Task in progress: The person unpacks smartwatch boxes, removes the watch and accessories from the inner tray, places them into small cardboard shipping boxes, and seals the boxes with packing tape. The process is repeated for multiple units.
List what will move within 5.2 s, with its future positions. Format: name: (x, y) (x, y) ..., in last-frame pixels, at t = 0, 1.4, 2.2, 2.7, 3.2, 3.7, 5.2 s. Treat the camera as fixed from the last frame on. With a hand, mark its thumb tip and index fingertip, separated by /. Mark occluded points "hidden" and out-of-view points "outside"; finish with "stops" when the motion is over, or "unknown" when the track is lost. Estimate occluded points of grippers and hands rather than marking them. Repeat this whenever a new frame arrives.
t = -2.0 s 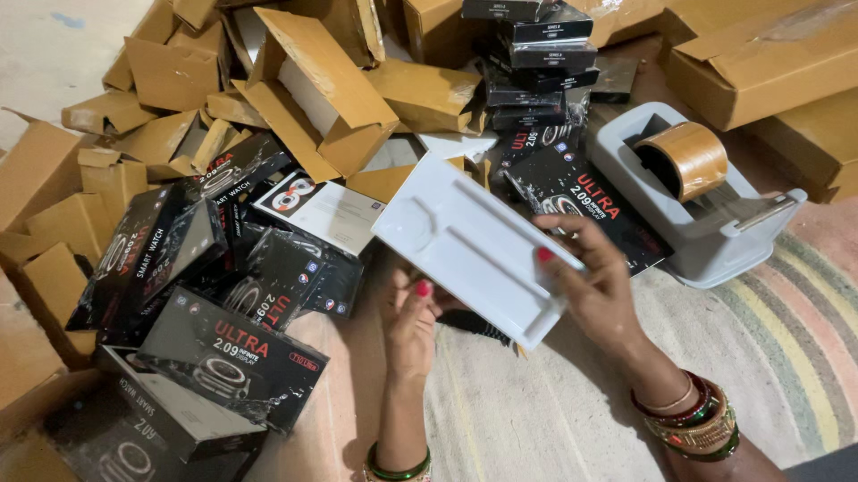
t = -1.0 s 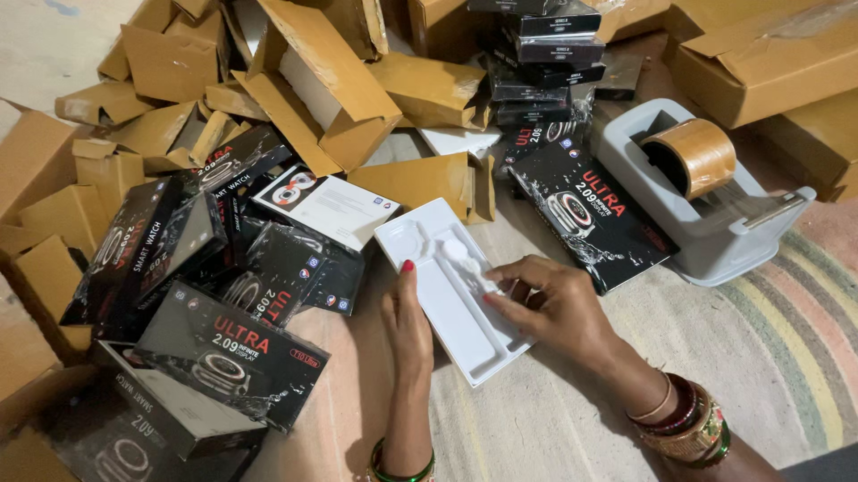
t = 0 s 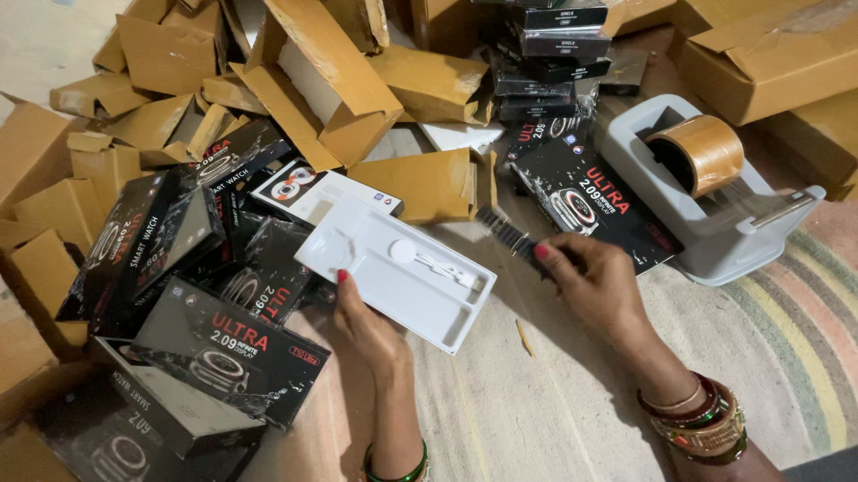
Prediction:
white plastic inner tray: (395, 274) (327, 262) (403, 267) (457, 284) (499, 309) (510, 312) (483, 282)
white charging cable: (429, 262) (357, 239) (436, 259) (492, 284) (532, 321) (557, 345) (517, 279)
black ribbed watch strap: (512, 238) (356, 279) (417, 296) (456, 312) (488, 334) (503, 338) (489, 307)
smartwatch body: hidden (440, 277) (556, 213) (556, 219) (517, 245) (464, 247) (425, 244)
black ULTRA smartwatch box with lid: (594, 205) (594, 205) (594, 205) (594, 205) (594, 205) (594, 205) (555, 168)
left hand: (339, 278)/(352, 256) (288, 301)/(314, 274) (352, 280)/(362, 258) (408, 269)/(419, 257) (450, 274)/(468, 278) (462, 277)/(478, 289) (435, 269)/(455, 276)
right hand: (542, 256)/(536, 254) (445, 297)/(439, 264) (607, 165)/(544, 198) (574, 181)/(525, 175) (520, 222)/(509, 228) (482, 262)/(486, 239) (563, 228)/(565, 190)

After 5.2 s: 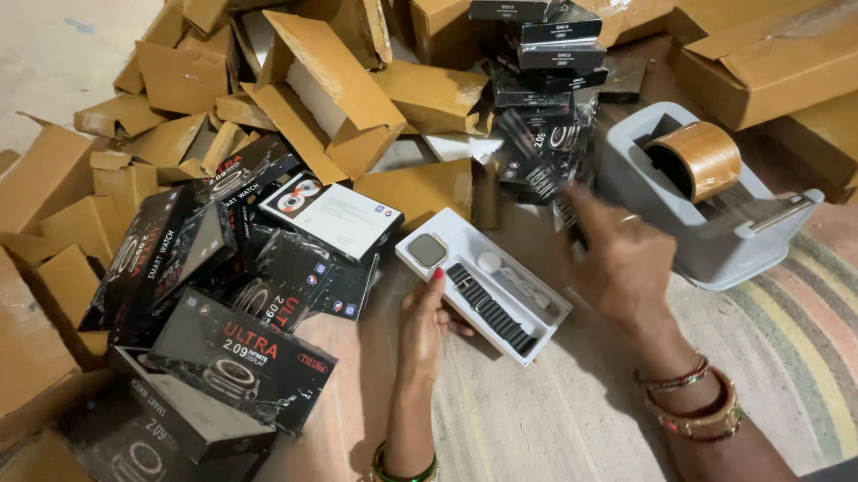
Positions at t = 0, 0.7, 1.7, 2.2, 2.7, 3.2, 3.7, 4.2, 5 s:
white plastic inner tray: (484, 285) (452, 298) hidden hidden hidden hidden hidden hidden hidden
black ULTRA smartwatch box with lid: (543, 174) (475, 266) (474, 276) (517, 207) (640, 127) (623, 150) (662, 162) (729, 167) (735, 175)
small brown cardboard shipping box: (421, 189) (421, 189) (421, 189) (421, 189) (447, 180) (434, 203) (470, 229) (458, 227) (487, 227)
left hand: (436, 273)/(457, 280) (437, 272)/(451, 268) (435, 280)/(435, 266) (460, 280)/(458, 266) (487, 230)/(449, 184) (474, 216)/(454, 186) (499, 239)/(470, 208) (529, 301)/(527, 290) (523, 259)/(496, 255)
right hand: (561, 231)/(563, 193) (507, 356)/(492, 247) (508, 358)/(481, 249) (575, 222)/(576, 189) (657, 183)/(691, 153) (668, 179)/(696, 148) (700, 183)/(726, 155) (743, 203)/(779, 172) (771, 204)/(804, 176)

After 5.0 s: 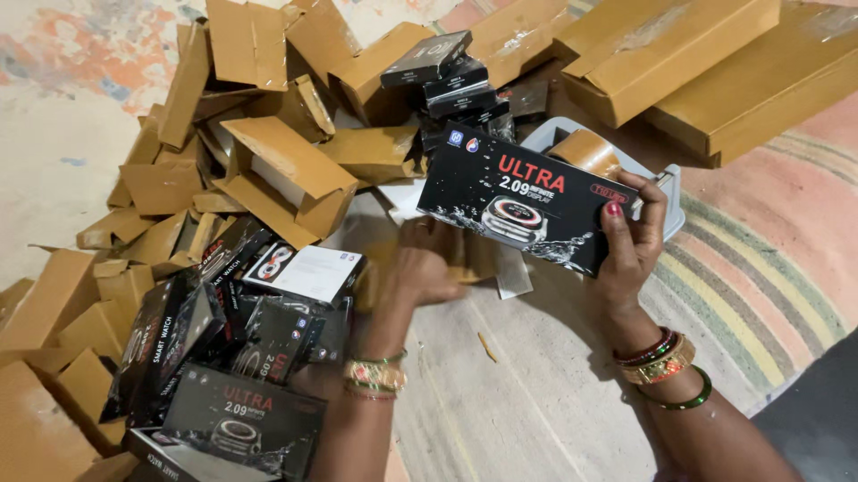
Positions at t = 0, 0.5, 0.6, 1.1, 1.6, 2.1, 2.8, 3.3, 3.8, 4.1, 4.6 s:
black ULTRA smartwatch box with lid: (527, 198) (499, 232) (496, 234) (493, 256) (529, 274) (510, 277) (466, 308) (451, 331) (459, 347) (453, 337) hidden
small brown cardboard shipping box: (422, 264) (412, 371) (411, 378) (408, 379) (398, 393) (389, 394) (385, 384) (386, 382) (383, 380) (389, 380) (390, 382)
left hand: (459, 285)/(440, 286) (477, 369)/(436, 299) (459, 329)/(442, 313) (488, 348)/(446, 300) (486, 354)/(432, 292) (489, 354)/(415, 288) (469, 379)/(413, 284) (469, 377)/(418, 287) (469, 380)/(419, 287) (478, 377)/(425, 281) (481, 360)/(429, 297)
right hand: (612, 203)/(629, 178) (575, 217)/(584, 187) (572, 217)/(580, 187) (555, 232)/(554, 195) (579, 242)/(571, 194) (533, 229)/(518, 188) (472, 291)/(474, 287) (464, 328)/(462, 329) (461, 346)/(457, 340) (473, 326)/(462, 311) (462, 323)/(454, 308)

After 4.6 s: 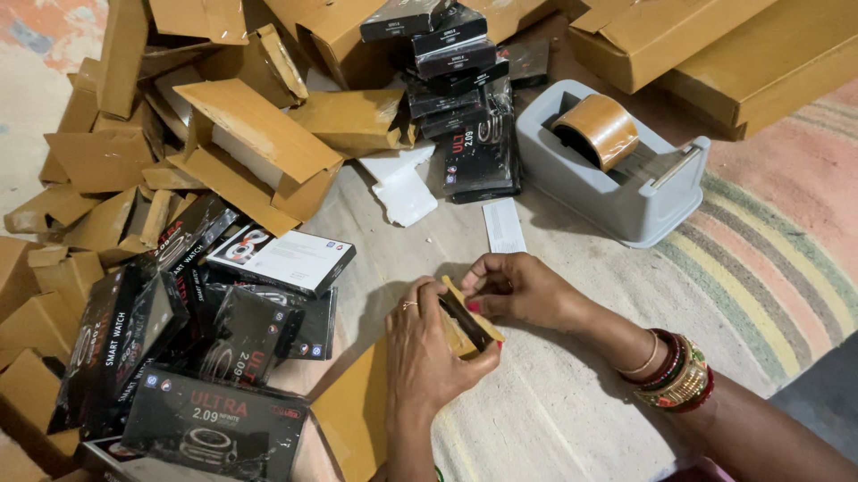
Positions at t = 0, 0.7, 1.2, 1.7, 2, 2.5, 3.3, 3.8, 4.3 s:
small brown cardboard shipping box: (399, 372) (396, 377) (411, 321) (418, 313) stops
strip of packing tape: hidden hidden hidden (644, 162) (636, 148) (676, 159) (623, 232) (485, 263) (490, 271)
left hand: (496, 345)/(439, 279) (489, 370)/(444, 270) (490, 327)/(472, 256) (511, 294)/(478, 252) (511, 294)/(480, 252) (510, 297)/(481, 250) (506, 296)/(481, 249) (497, 299)/(477, 248) (500, 304)/(478, 248)
right hand: (475, 306)/(465, 290) (471, 327)/(461, 311) (520, 295)/(500, 274) (646, 143)/(668, 142) (659, 139)/(657, 154) (697, 178)/(702, 183) (635, 249)/(629, 240) (488, 263)/(491, 255) (500, 246)/(544, 224)

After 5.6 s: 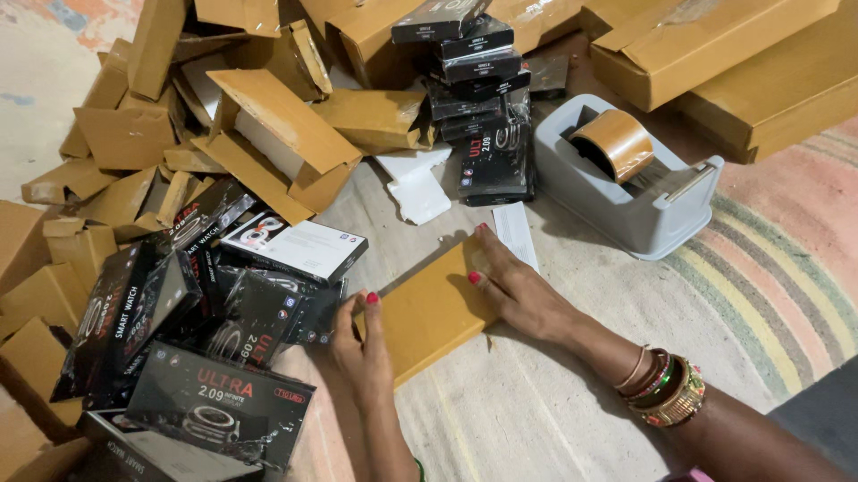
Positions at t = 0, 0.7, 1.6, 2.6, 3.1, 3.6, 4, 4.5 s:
small brown cardboard shipping box: (428, 309) (437, 308) (434, 269) (429, 268) (444, 260) (465, 305) (481, 332) (476, 338)
left hand: (372, 297)/(365, 292) (370, 315)/(352, 308) (376, 297)/(359, 286) (381, 298)/(355, 288) (316, 333)/(339, 302) (352, 326)/(365, 310) (368, 310)/(374, 281) (376, 308)/(384, 281)
right hand: (474, 277)/(481, 225) (500, 262)/(508, 222) (491, 257)/(500, 210) (451, 284)/(466, 229) (566, 188)/(536, 191) (528, 238)/(506, 226) (509, 218)/(474, 222) (463, 300)/(476, 249)

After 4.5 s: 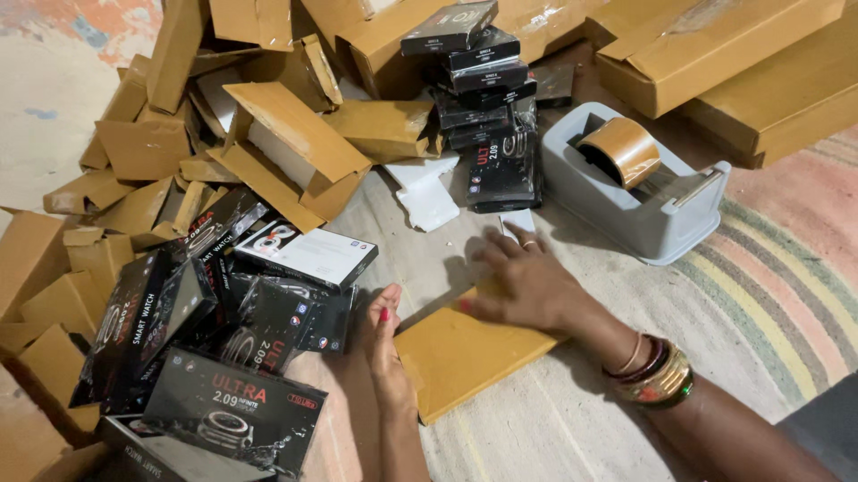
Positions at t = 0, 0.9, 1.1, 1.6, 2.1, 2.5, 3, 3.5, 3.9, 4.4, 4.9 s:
small brown cardboard shipping box: (480, 340) (468, 339) (472, 326) (822, 81) (723, 19) (713, 30) (678, 34) stops
black ULTRA smartwatch box: (503, 165) (503, 165) (503, 165) (503, 165) (503, 165) (503, 165) (503, 165) (500, 158) (499, 160) (465, 238) (451, 249)
left hand: (382, 313)/(390, 287) (381, 309)/(393, 290) (366, 328)/(377, 289) (357, 324)/(372, 295) (364, 319)/(378, 292) (371, 318)/(384, 293) (379, 315)/(385, 295) (387, 311)/(392, 294) (395, 309)/(403, 297) (393, 303)/(419, 293) (388, 319)/(392, 292)
right hand: (468, 305)/(481, 255) (514, 299)/(528, 252) (524, 296)/(524, 234) (599, 206)/(614, 162) (516, 213)/(524, 157) (571, 138)/(590, 70) (609, 129)/(625, 65) (479, 219)/(470, 169) (483, 217)/(465, 199) (430, 320)/(421, 297) (485, 216)/(496, 176)

